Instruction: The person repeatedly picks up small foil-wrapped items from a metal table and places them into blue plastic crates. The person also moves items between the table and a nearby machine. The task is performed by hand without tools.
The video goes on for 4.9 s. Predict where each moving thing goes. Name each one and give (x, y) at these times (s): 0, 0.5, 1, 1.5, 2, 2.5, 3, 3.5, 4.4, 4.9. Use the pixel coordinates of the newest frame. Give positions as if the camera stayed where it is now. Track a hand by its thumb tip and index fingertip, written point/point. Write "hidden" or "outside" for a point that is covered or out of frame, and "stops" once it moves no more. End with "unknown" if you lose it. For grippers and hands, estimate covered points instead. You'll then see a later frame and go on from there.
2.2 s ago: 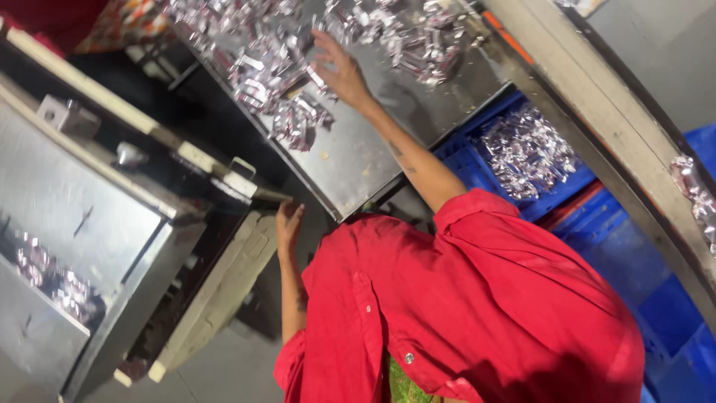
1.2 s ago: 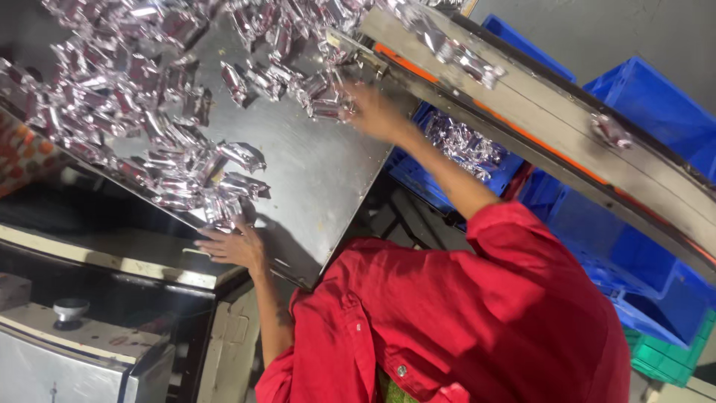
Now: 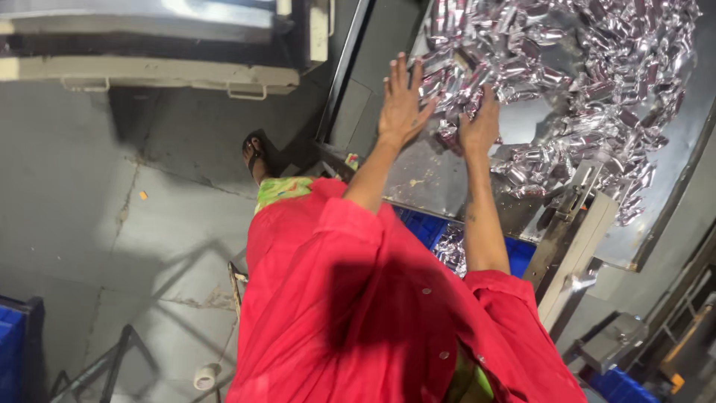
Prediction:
silver and maroon foil packet: hidden (606, 171) (569, 201) (471, 165) (483, 186) (464, 215) (374, 275) (446, 297) hidden hidden
strip of joined foil packets: hidden hidden hidden hidden hidden hidden hidden hidden (619, 256) (480, 270)
left hand: (438, 97)/(416, 54) (449, 101)/(431, 52) (437, 134)/(439, 82) (445, 139)/(474, 114) (422, 94)/(422, 76) (421, 128)/(422, 74) (379, 112)/(377, 69) (370, 93)/(370, 53) (391, 111)/(398, 85) (379, 112)/(385, 83)
right hand: (466, 117)/(492, 85) (578, 190)/(634, 165) (540, 235)/(602, 206) (474, 199)/(489, 163) (485, 215)/(493, 174) (462, 237)/(472, 205) (367, 278)/(373, 267) (431, 292)/(441, 283) (600, 267)/(625, 273) (495, 294)/(508, 279)

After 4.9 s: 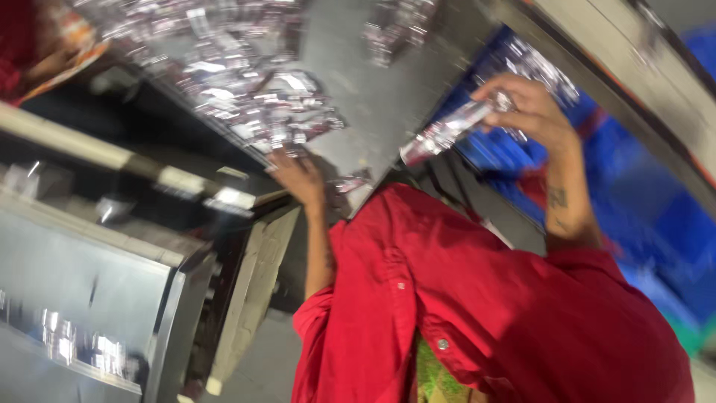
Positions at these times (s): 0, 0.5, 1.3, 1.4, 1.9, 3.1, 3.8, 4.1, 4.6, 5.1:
strip of joined foil packets: (453, 127) (484, 175) hidden hidden hidden hidden hidden hidden hidden hidden
silver and maroon foil packet: hidden hidden outside outside outside (319, 111) (316, 115) (315, 121) (309, 124) (317, 119)
left hand: (302, 154)/(277, 145) (292, 159)/(259, 148) (296, 152)/(272, 140) (298, 150)/(273, 137) (304, 138)/(276, 131) (323, 128)/(291, 109) (311, 131)/(296, 119) (313, 132)/(291, 116) (318, 134)/(288, 120) (316, 131)/(285, 112)
right hand: (488, 117)/(480, 94) (495, 169)/(496, 160) outside outside (327, 17)/(323, 4) (322, 126)/(310, 104) (317, 132)/(303, 109) (317, 134)/(299, 110) (310, 139)/(291, 115) (318, 133)/(304, 110)

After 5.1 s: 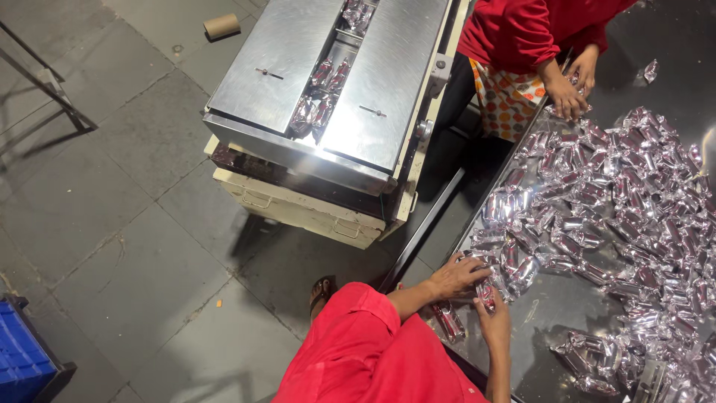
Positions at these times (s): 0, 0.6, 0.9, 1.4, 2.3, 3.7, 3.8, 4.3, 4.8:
silver and maroon foil packet: (486, 296) (485, 297) (486, 297) (506, 323) hidden hidden hidden hidden hidden
cluster of foil packets: (587, 358) (587, 358) (587, 358) (587, 358) (587, 358) (634, 326) (612, 297) (649, 283) (547, 259)
left hand: (475, 294)/(494, 270) (476, 294)/(497, 271) (473, 292)/(496, 264) (462, 283)/(484, 265) (451, 281)/(458, 259) (454, 278)/(458, 262) stops
right hand: (474, 296)/(490, 283) (475, 300)/(492, 287) (477, 303)/(494, 289) (501, 328)/(517, 316) outside (592, 287)/(634, 300) (574, 269)/(601, 268) (620, 269)/(664, 273) (562, 258)/(581, 253)

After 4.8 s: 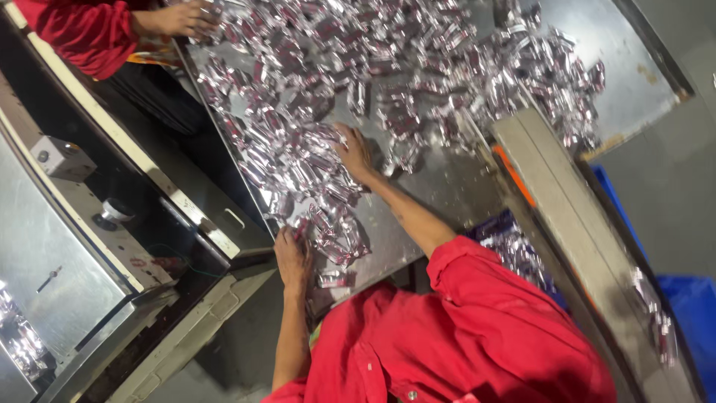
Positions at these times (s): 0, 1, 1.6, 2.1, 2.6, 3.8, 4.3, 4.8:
strip of joined foil packets: hidden (337, 238) (404, 282) (474, 287) hidden hidden hidden hidden
left hand: (305, 236)/(291, 226) (323, 243)/(304, 220) (327, 238)/(315, 222) (313, 238)/(300, 220) (326, 244)/(303, 217) (321, 234)/(294, 214) (322, 233)/(299, 215) (328, 237)/(300, 215)
right hand: (328, 136)/(332, 115) (351, 258)/(347, 230) (399, 294)/(403, 271) (520, 311)/(514, 303) (477, 266)/(479, 260) (405, 79)/(417, 33) (369, 135)/(352, 118) (388, 218)/(397, 165)

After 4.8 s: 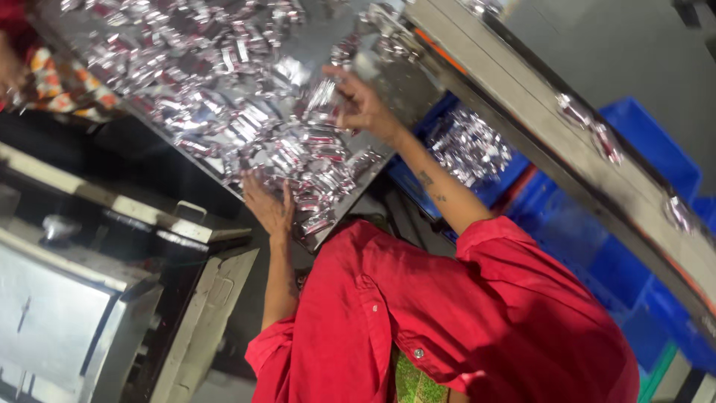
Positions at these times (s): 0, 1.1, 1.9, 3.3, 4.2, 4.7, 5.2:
silver and maroon foil packet: hidden (297, 179) (302, 186) (410, 191) hidden hidden hidden
left hand: (289, 181)/(253, 170) (295, 193)/(286, 172) (303, 196)/(301, 179) (254, 180)/(234, 163) (308, 198)/(264, 172) (291, 169)/(258, 154) (261, 122)/(225, 107)
right hand: (336, 127)/(325, 72) (305, 188)/(295, 172) (307, 189)/(308, 182) (417, 175)/(412, 179) (378, 168)/(373, 132) (304, 176)/(285, 142) (270, 134)/(255, 95)

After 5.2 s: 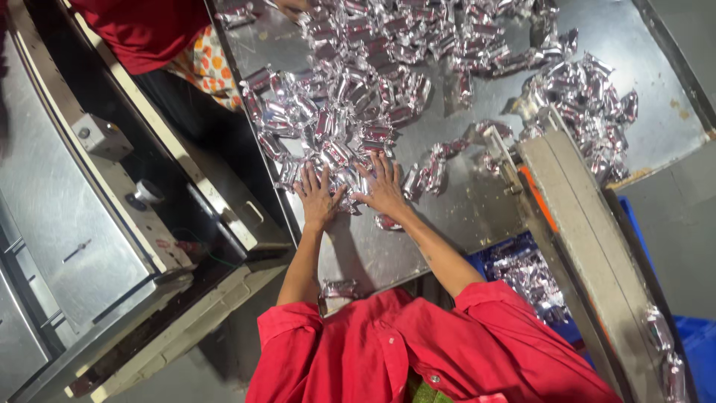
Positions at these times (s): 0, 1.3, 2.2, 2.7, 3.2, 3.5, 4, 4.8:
handful of foil packets: hidden (357, 245) outside outside outside outside outside hidden
small bunch of foil packets: (364, 174) (385, 183) (387, 215) (389, 225) (390, 217) (394, 215) (394, 218) (391, 222)
handful of foil packets: hidden (293, 169) (293, 169) (293, 169) (315, 166) (140, 166) outside hidden
left hand: (347, 183)/(325, 158) (377, 239)/(361, 195) (49, 254)/(3, 274) (236, 187)/(177, 158) (334, 172)/(320, 145) (190, 189)/(140, 170) (104, 185)/(33, 184) (306, 137)/(286, 120)
right hand: (349, 196)/(353, 160) (369, 188)/(376, 153) (366, 210)/(395, 185) (374, 220)/(395, 198) (376, 219)/(392, 196) (379, 215)/(397, 194) (380, 216)/(397, 196) (378, 229)/(394, 207)

